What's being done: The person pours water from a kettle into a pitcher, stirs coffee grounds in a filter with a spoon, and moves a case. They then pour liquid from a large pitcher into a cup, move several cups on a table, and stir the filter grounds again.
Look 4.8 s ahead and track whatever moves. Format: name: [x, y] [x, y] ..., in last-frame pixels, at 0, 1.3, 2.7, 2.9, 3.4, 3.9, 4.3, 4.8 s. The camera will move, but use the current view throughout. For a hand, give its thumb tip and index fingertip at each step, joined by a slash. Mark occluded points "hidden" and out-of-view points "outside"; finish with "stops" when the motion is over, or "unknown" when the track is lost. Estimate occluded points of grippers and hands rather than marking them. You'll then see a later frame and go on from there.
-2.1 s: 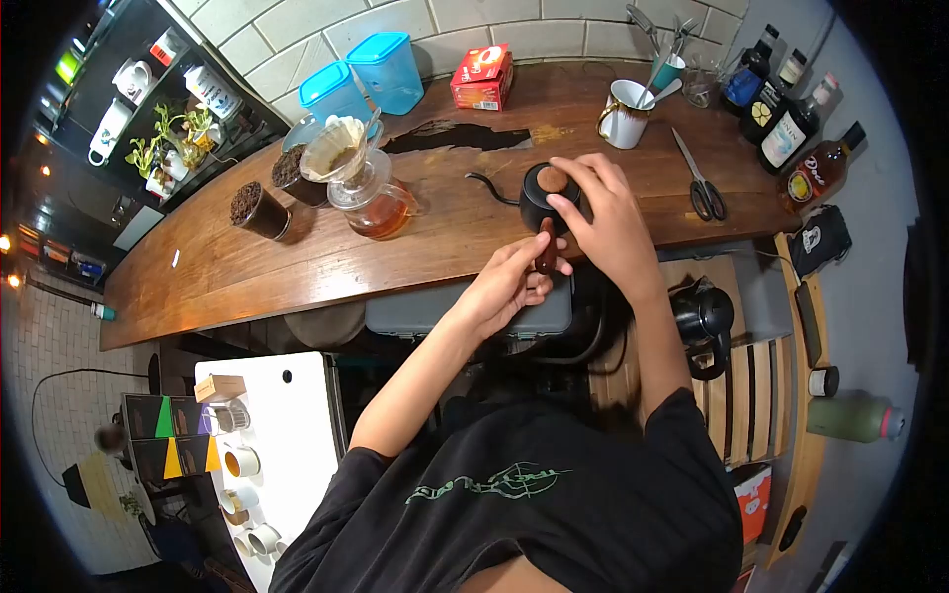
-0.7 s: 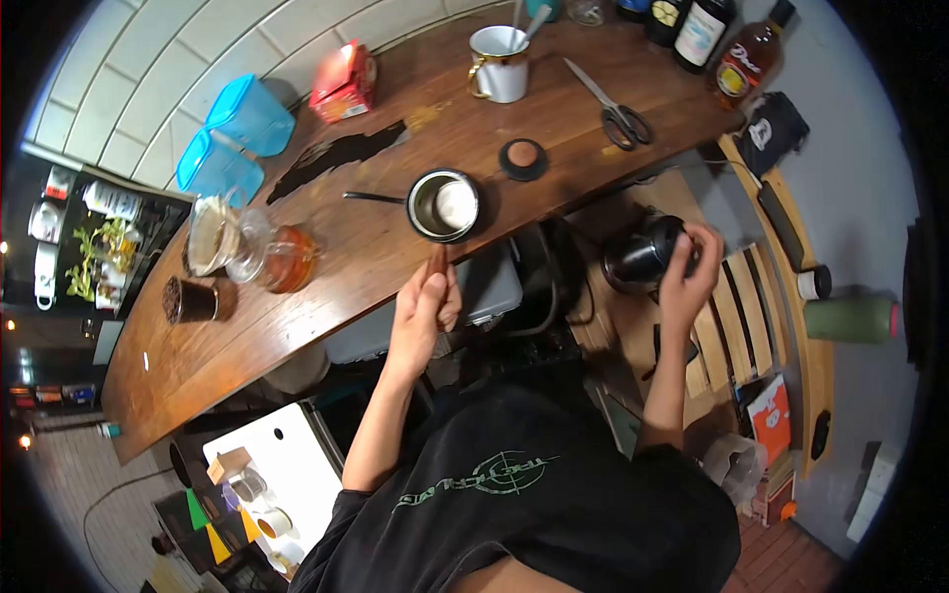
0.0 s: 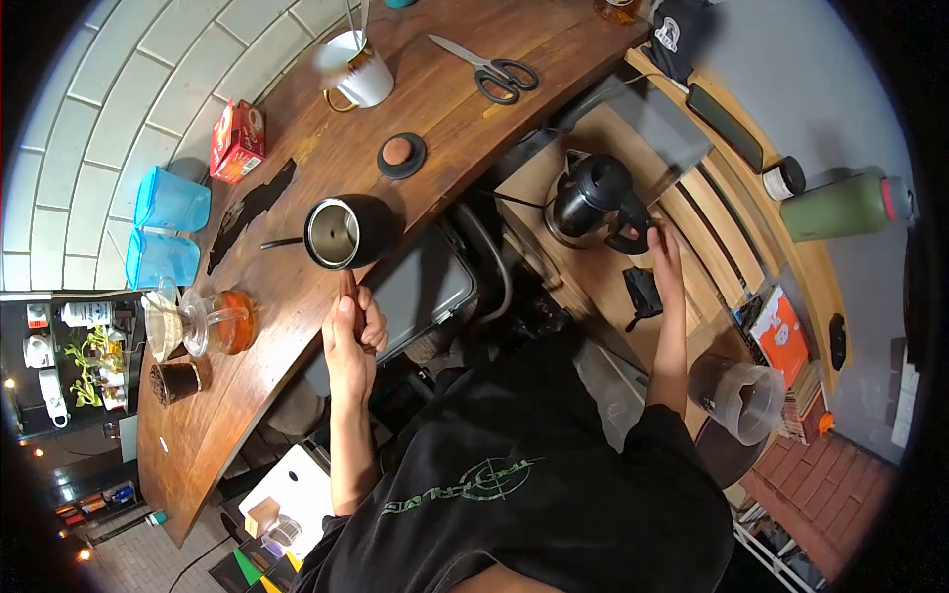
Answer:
black gooseneck pitcher with wooden handle: [347, 233] [353, 232] [332, 254] [331, 252] [334, 247] [340, 237] [343, 228] [346, 226]
steel and black electric kettle: [593, 202] [619, 217] [368, 277] [362, 272] [371, 253] [374, 229] [389, 214] [399, 205]
left hand: [343, 295]/[368, 302] [350, 290]/[368, 308] [328, 311]/[345, 286] [325, 310]/[344, 283] [329, 299]/[352, 281] [334, 290]/[356, 269] [339, 281]/[363, 274] [341, 280]/[362, 261]
right hand: [652, 229]/[645, 221] [682, 269]/[681, 261] [492, 239]/[495, 213] [479, 225]/[477, 200] [484, 201]/[492, 165] [476, 157]/[485, 129] [496, 135]/[502, 111] [500, 128]/[504, 104]

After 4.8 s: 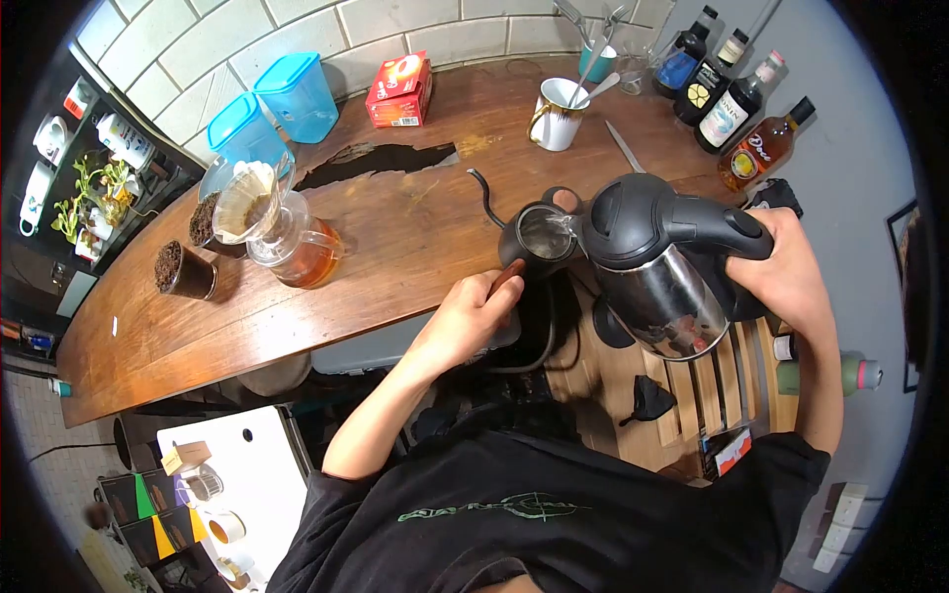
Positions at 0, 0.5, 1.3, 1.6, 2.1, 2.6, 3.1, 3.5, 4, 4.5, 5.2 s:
black gooseneck pitcher with wooden handle: [537, 240] [536, 240] [545, 234] [549, 235] [557, 236] [544, 220] [525, 205] [525, 203] [525, 203] [522, 202] [516, 207]
steel and black electric kettle: [654, 262] [648, 258] [655, 258] [658, 260] [659, 273] [694, 294] [666, 306] [648, 303] [642, 314] stops
left hand: [521, 282]/[518, 273] [518, 280]/[518, 275] [525, 273]/[527, 288] [531, 273]/[530, 263] [539, 273]/[543, 283] [520, 252]/[518, 278] [502, 238]/[503, 261] [503, 236]/[505, 261] [506, 235]/[511, 258] [505, 228]/[509, 252] [426, 283]/[432, 294]
right hand: [738, 261]/[734, 246] [733, 258]/[730, 243] [739, 255]/[736, 241] [739, 263]/[736, 248] [734, 289]/[736, 286] [731, 333]/[730, 338] [683, 338]/[683, 336] [666, 333]/[665, 332] [655, 348]/[654, 347] [681, 360]/[690, 360] [568, 210]/[571, 190]

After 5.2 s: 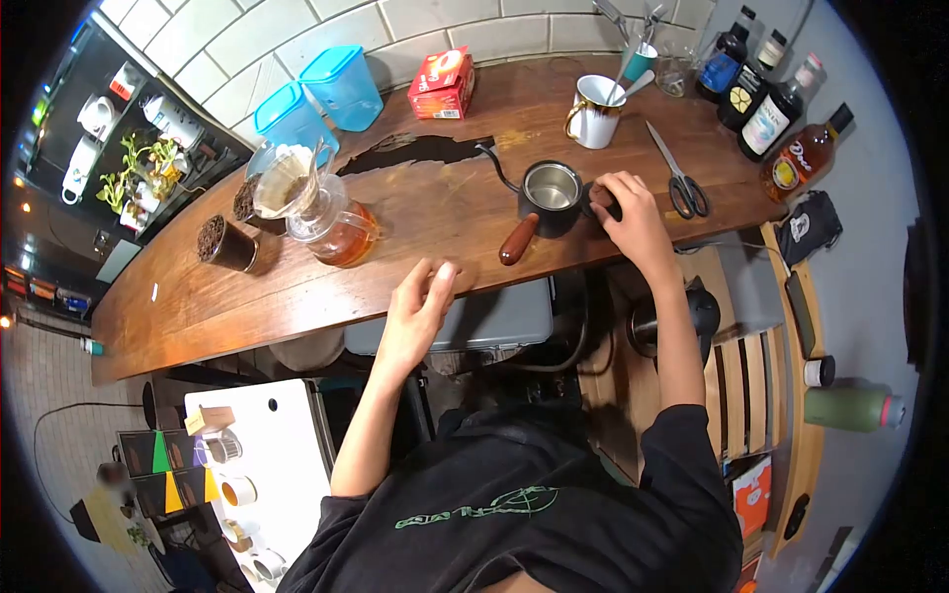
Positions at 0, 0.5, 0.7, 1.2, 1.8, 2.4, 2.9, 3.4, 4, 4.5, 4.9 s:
black gooseneck pitcher with wooden handle: [550, 197] [550, 197] [550, 197] [550, 197] [550, 197] [535, 195] [558, 174] stops
black lid with wooden knob: [602, 199] [552, 178] [547, 180] [548, 183] [540, 157] stops
right hand: [600, 207]/[603, 187] [556, 182]/[560, 164] [545, 186]/[552, 169] [551, 179]/[559, 168] [537, 266]/[515, 268] [512, 227]/[493, 236] [557, 208]/[541, 216] [597, 243]/[574, 256] [351, 231]/[359, 212] [345, 220]/[363, 190] [302, 144]/[338, 151]

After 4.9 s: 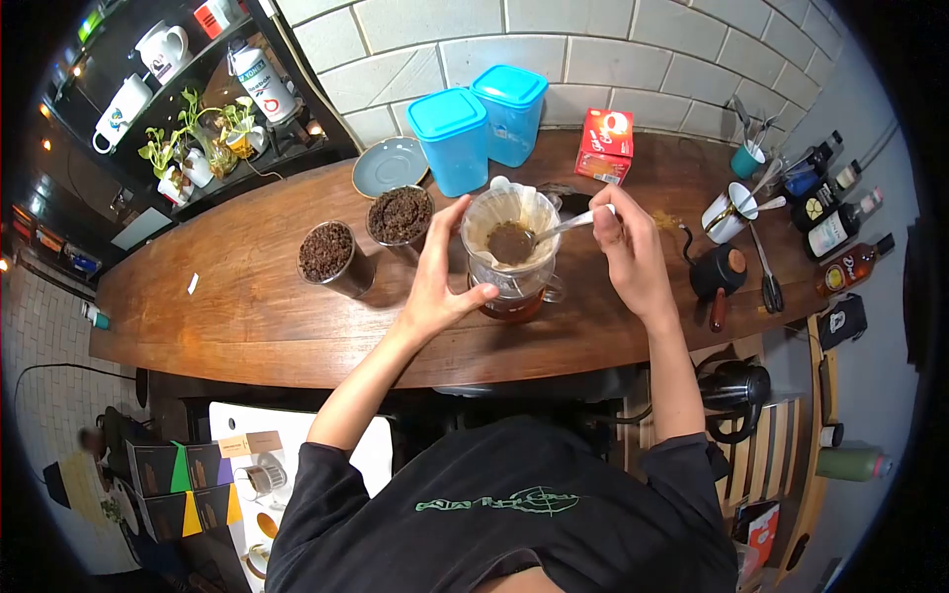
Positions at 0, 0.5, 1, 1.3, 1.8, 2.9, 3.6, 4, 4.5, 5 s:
metal spoon: [568, 225] [538, 217] [499, 201] [501, 203] [533, 208] [535, 204] [525, 205] [526, 201] [530, 206] [538, 210]
left hand: [504, 292]/[463, 199] [502, 303]/[489, 208] [504, 310]/[490, 222] [503, 309]/[493, 225] [501, 312]/[494, 229] [501, 307]/[491, 233] [499, 325]/[488, 234] [498, 324]/[481, 237] [502, 316]/[490, 240] [502, 317]/[489, 236]
right hand: [593, 208]/[602, 222] [546, 201]/[564, 190] [502, 188]/[505, 172] [510, 193]/[510, 181] [513, 207]/[515, 196] [510, 205]/[514, 196] [503, 218]/[510, 202] [507, 214]/[512, 216] [506, 223]/[516, 219] [521, 217]/[522, 202]

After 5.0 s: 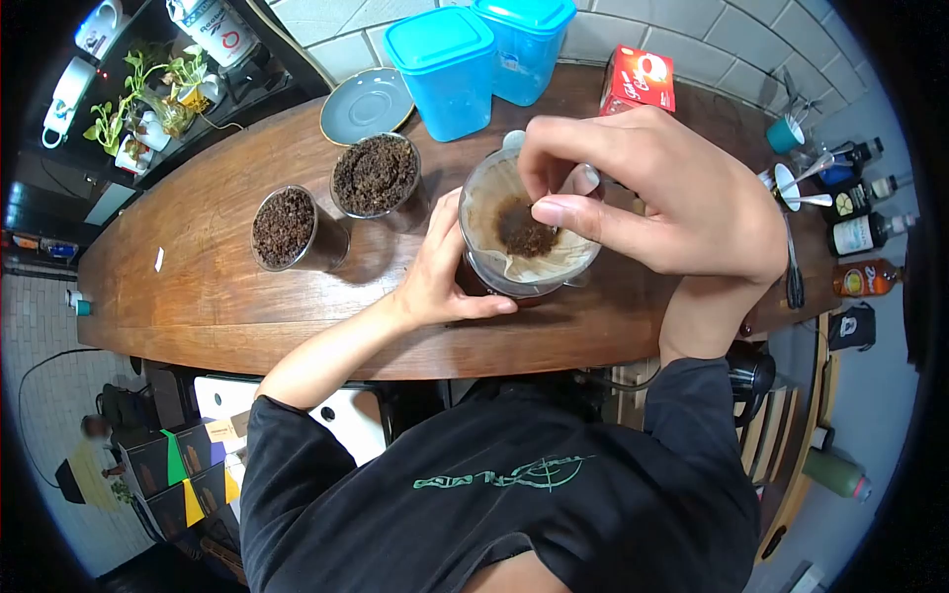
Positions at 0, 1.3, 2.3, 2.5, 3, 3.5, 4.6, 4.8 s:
glass coffee server with filter dripper: [528, 227] [508, 233] stops
metal spoon: [575, 188] [608, 161] stops
gray hard case: hidden hidden [591, 348] [589, 327] [580, 324] [581, 348] stops
left hand: [509, 311]/[494, 202] [526, 474]/[495, 423] [456, 319]/[428, 318] [453, 307]/[435, 309] [454, 320]/[432, 324] stops
right hand: [559, 211]/[559, 183] [618, 393]/[626, 394] [619, 336]/[643, 326] [625, 340]/[639, 327] [626, 335]/[638, 325] [629, 324]/[645, 316] [629, 318]/[648, 309] [629, 318]/[650, 309]

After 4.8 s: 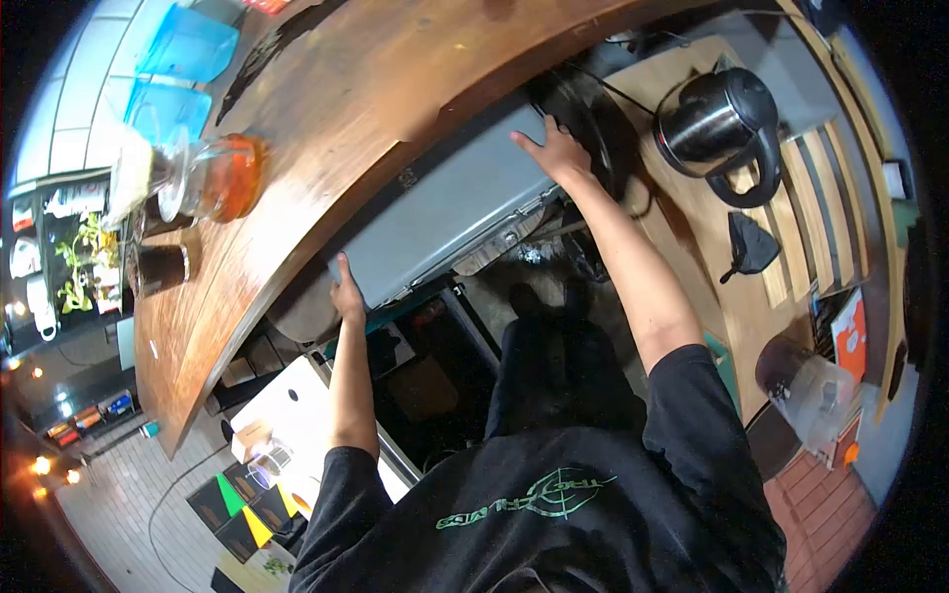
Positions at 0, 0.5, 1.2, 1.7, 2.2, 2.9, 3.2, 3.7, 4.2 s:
glass coffee server with filter dripper: [188, 178] [188, 178] [188, 178] [186, 165] [212, 155] [233, 151] [238, 153] [265, 156] [238, 150]
metal spoon: [119, 113] [119, 113] [119, 113] [119, 113] [119, 113] [110, 129] [95, 160] [111, 163] [110, 167]
gray hard case: [442, 200] [401, 233] [222, 243] hidden hidden hidden hidden hidden hidden
left hand: [344, 255]/[348, 272] [346, 261]/[338, 268] [206, 335]/[206, 326] [173, 223]/[128, 206] [196, 209]/[155, 181] [203, 211]/[182, 171] [204, 217]/[188, 169] [218, 220]/[221, 163] [204, 211]/[182, 165]
right hand: [511, 137]/[549, 114] [520, 138]/[558, 117] [554, 160]/[562, 138] [162, 253]/[173, 234] unknown

